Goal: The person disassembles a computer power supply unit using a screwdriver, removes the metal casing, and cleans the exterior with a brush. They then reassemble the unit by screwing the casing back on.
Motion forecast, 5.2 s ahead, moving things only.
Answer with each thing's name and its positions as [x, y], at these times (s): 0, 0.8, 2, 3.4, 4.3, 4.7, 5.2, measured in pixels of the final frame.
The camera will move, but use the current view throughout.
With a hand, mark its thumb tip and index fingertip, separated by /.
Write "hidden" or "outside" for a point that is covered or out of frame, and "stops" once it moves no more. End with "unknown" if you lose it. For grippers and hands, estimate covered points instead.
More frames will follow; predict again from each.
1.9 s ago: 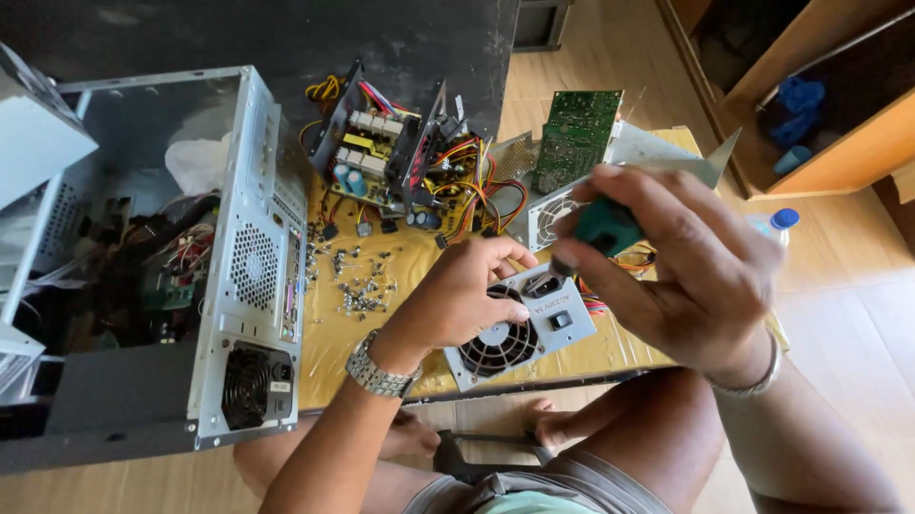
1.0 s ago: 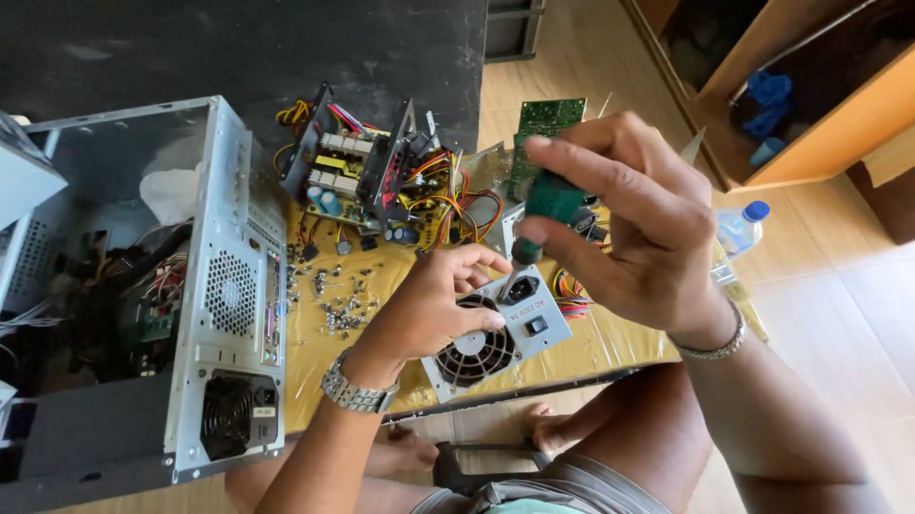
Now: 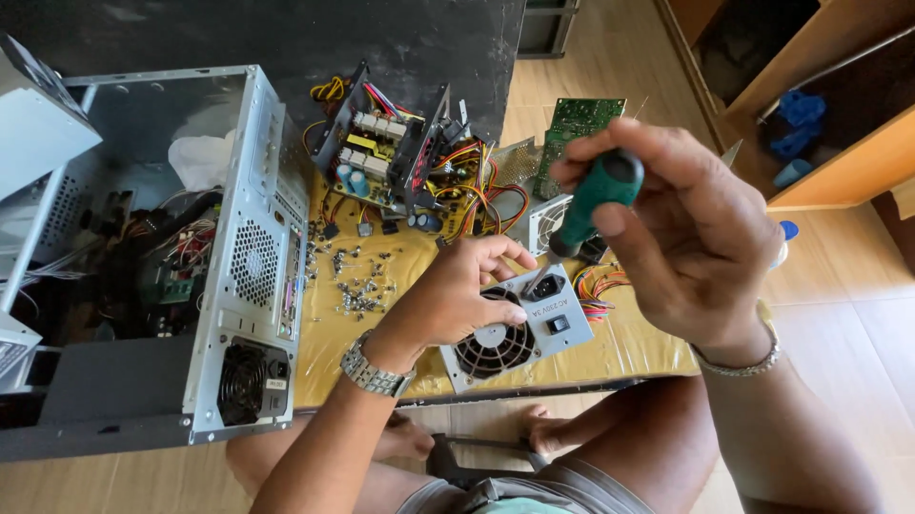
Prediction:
green-handled screwdriver: [589, 204] [600, 208] [609, 216] [613, 234] [600, 301] stops
grey power supply unit with black fan: [515, 331] [515, 331] [515, 331] [514, 331] [524, 341] [539, 337] [552, 337]
left hand: [522, 323]/[534, 277] [524, 322]/[533, 274] [524, 311]/[533, 274] [529, 307]/[531, 297] [524, 303]/[531, 301] [519, 296]/[517, 292] [528, 298]/[528, 299]
right hand: [599, 224]/[612, 142] [624, 221]/[611, 138] [606, 247]/[618, 151] [621, 275]/[629, 176] [567, 299]/[551, 276] [564, 307]/[553, 283] [568, 307]/[554, 284]

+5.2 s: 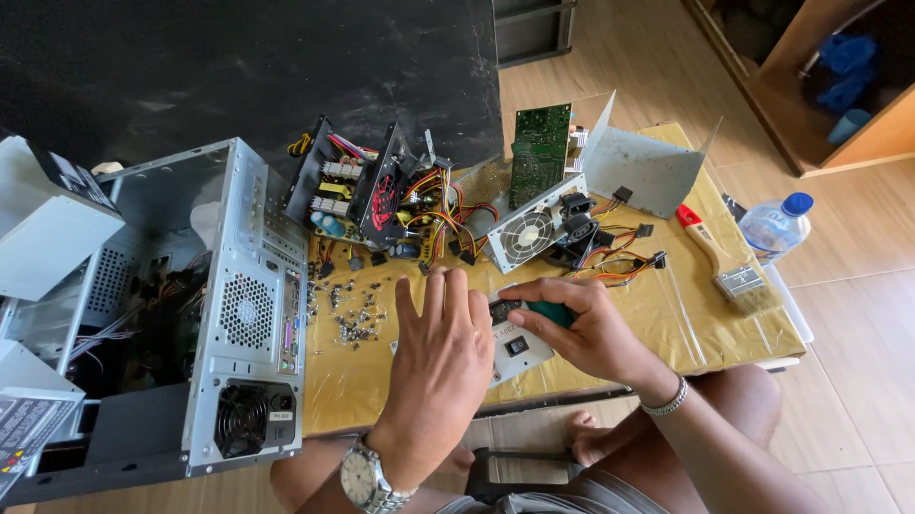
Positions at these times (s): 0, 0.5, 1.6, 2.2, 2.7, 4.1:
green-handled screwdriver: [546, 311] [543, 308] [534, 309] [530, 310] [524, 293] [626, 324]
grey power supply unit with black fan: [500, 350] [474, 351] [466, 353] [466, 352] [470, 351] [471, 369]
left hand: [474, 315]/[476, 315] [445, 317]/[427, 311] [358, 342]/[362, 349] [352, 351]/[360, 345] [502, 406]/[441, 317] [460, 344]/[461, 323]
right hand: [511, 319]/[500, 297] [509, 318]/[501, 299] [506, 320]/[501, 297] [509, 320]/[494, 295] [504, 329]/[492, 296] [680, 341]/[687, 302]

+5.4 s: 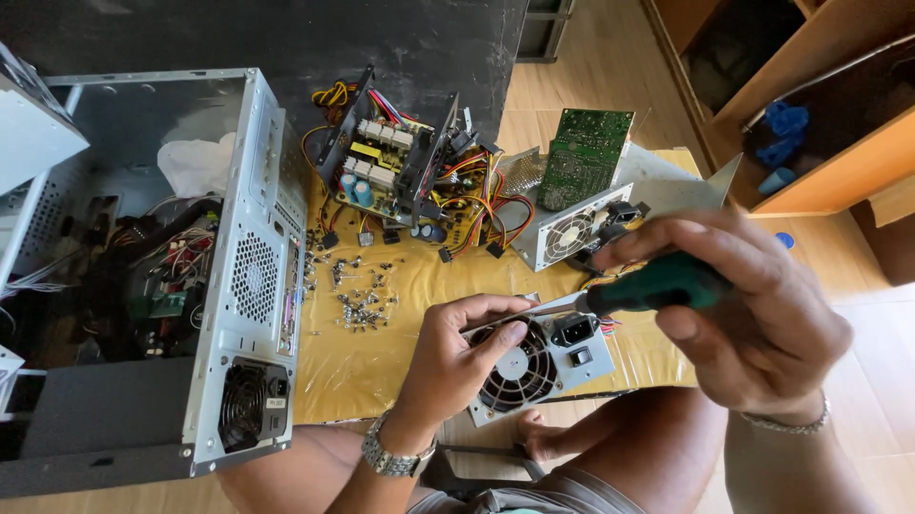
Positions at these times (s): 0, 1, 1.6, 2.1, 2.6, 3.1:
green-handled screwdriver: [636, 290] [637, 310] [639, 287] [637, 281] [702, 343] [627, 365]
left hand: [526, 326]/[533, 308] [526, 328]/[532, 312] [530, 325]/[538, 296] [534, 320]/[541, 301] [530, 307]/[529, 300] [356, 310]/[357, 302]
right hand: [658, 333]/[672, 238] [659, 356]/[652, 262] [637, 309]/[662, 224] [628, 325]/[653, 223] [637, 388]/[652, 335] [582, 377]/[588, 341]

